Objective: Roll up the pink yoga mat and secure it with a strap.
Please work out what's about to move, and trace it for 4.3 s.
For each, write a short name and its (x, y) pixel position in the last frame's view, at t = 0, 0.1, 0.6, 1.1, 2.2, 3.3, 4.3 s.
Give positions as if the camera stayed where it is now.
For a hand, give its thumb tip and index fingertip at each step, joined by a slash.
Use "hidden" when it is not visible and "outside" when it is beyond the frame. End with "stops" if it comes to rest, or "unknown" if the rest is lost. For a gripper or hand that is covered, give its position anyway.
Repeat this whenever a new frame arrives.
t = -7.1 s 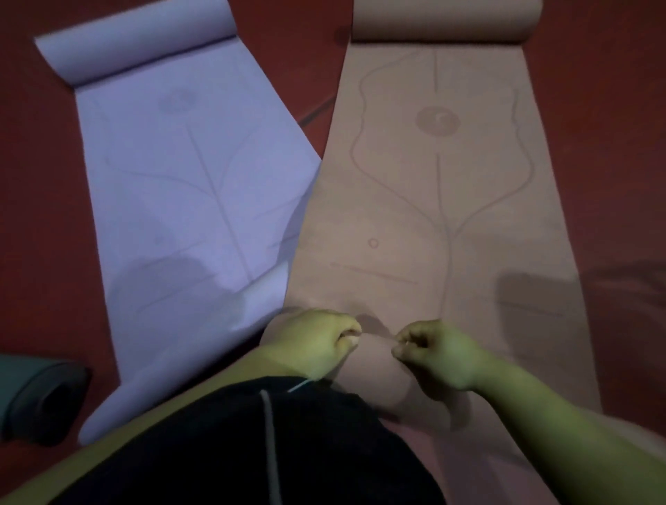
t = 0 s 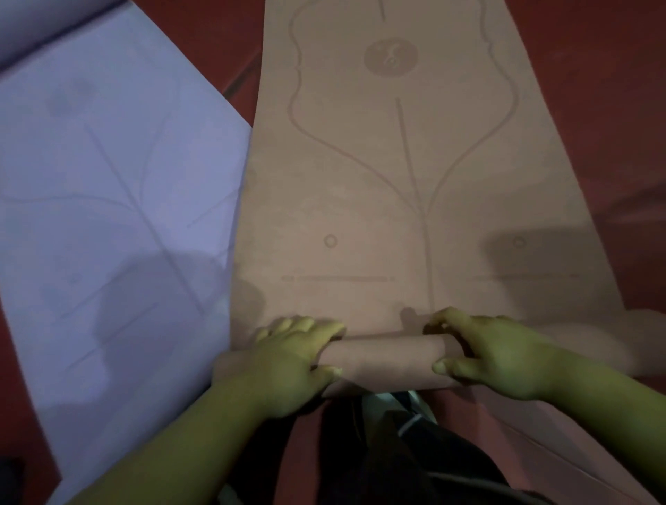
pink yoga mat: (416, 213) (415, 212) (416, 211) (417, 210) (418, 205) (417, 198) (418, 192)
left hand: (339, 371)/(339, 327) (339, 370)/(335, 335) (348, 370)/(340, 336) (349, 375)/(342, 338) (353, 348)/(348, 318) (349, 321)/(345, 280) (338, 333)/(339, 283)
right hand: (440, 364)/(435, 332) (436, 359)/(436, 326) (437, 373)/(426, 328) (437, 361)/(417, 319) (422, 348)/(417, 309) (417, 332)/(418, 289) (414, 308)/(419, 271)

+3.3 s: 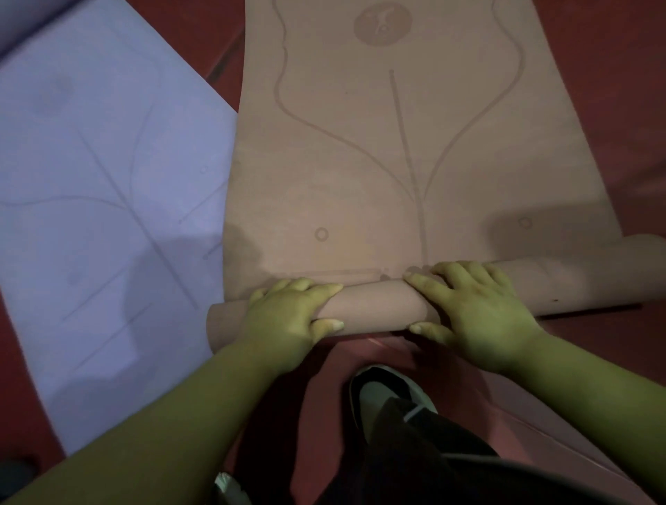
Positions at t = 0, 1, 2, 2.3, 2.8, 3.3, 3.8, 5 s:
pink yoga mat: (409, 182) (410, 176) (407, 170) (406, 168) (403, 165) (403, 161) (403, 158) (410, 169)
left hand: (341, 316)/(337, 273) (332, 328)/(330, 277) (329, 293)/(326, 247) (326, 299)/(326, 255) (321, 299)/(324, 250) (318, 285)/(323, 245) (319, 278)/(320, 230) unknown
right hand: (413, 325)/(415, 279) (409, 301)/(415, 259) (407, 289)/(412, 246) (407, 283)/(411, 236) (404, 275)/(408, 231) (401, 271)/(403, 227) (397, 266)/(390, 221) (424, 265)/(407, 242)

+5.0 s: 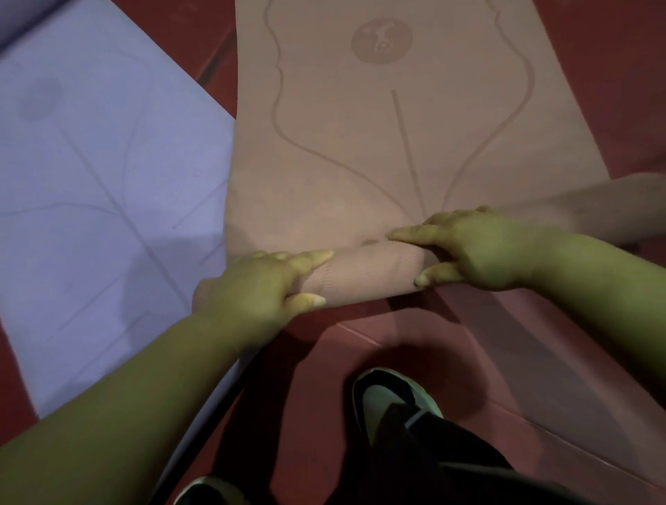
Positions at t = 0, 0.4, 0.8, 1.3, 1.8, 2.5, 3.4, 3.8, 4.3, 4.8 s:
pink yoga mat: (408, 169) (424, 193) (424, 193) (424, 188) (423, 185) (422, 178) (420, 174) (420, 171) (418, 165) (416, 160)
right hand: (425, 266)/(407, 243) (428, 326)/(402, 279) (414, 320)/(394, 268) (412, 313)/(395, 262) (411, 310)/(391, 257) (406, 297)/(388, 245) (403, 286)/(387, 238) (403, 284)/(385, 235) (400, 269)/(390, 222) (398, 264)/(392, 215)

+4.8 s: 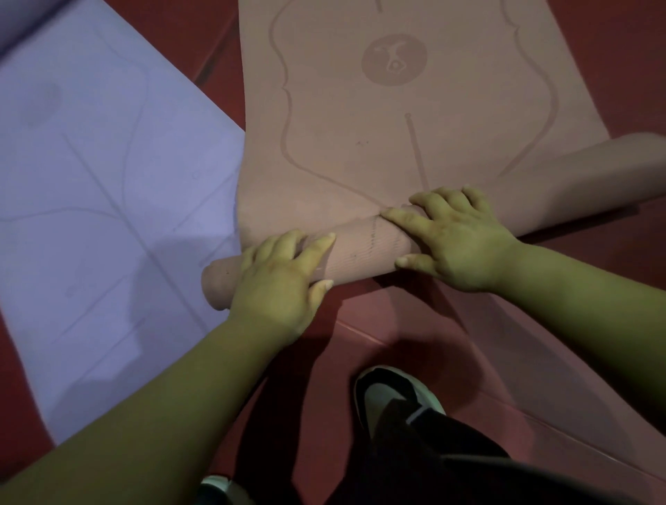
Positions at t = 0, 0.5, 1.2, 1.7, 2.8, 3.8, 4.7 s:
pink yoga mat: (414, 156) (414, 150) (414, 137) (407, 184) (432, 201) (432, 188) (418, 200)
left hand: (327, 279)/(325, 233) (336, 268)/(321, 214) (342, 250)/(324, 203) (328, 331)/(313, 279) (353, 340)/(341, 279) (377, 339)/(356, 275) (342, 341)/(330, 277)
right hand: (398, 261)/(391, 212) (398, 250)/(394, 206) (389, 239)/(377, 186) (382, 316)/(371, 249) (421, 339)/(411, 274) (452, 306)/(451, 241) (433, 324)/(418, 254)

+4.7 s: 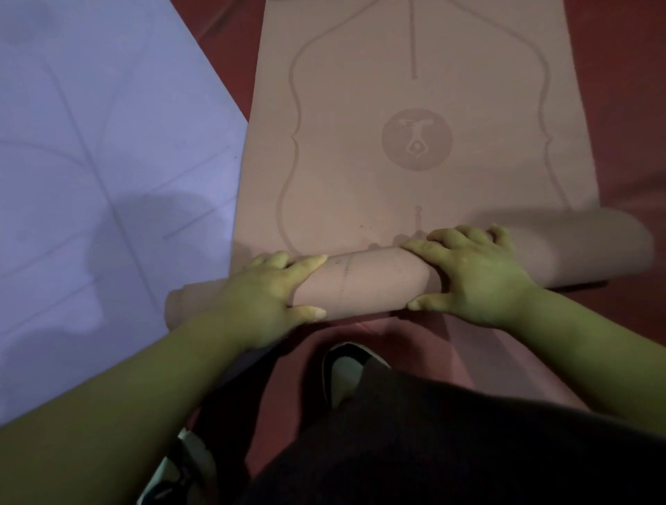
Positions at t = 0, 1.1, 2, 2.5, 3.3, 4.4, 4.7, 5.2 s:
pink yoga mat: (416, 187) (414, 175) (417, 163) (415, 135) (412, 150) (415, 145) (415, 144) (414, 140)
left hand: (322, 310)/(319, 249) (328, 296)/(322, 238) (335, 268)/(325, 213) (324, 273)/(316, 223) (316, 279)/(317, 218) (322, 263)/(313, 212) (324, 263)/(316, 207) (323, 246)/(319, 200)
right hand: (410, 307)/(406, 241) (403, 273)/(398, 213) (399, 269)/(400, 205) (389, 269)/(398, 214) (377, 270)/(381, 207) (370, 255)/(381, 190) (371, 257)/(381, 194) (372, 255)/(377, 183)

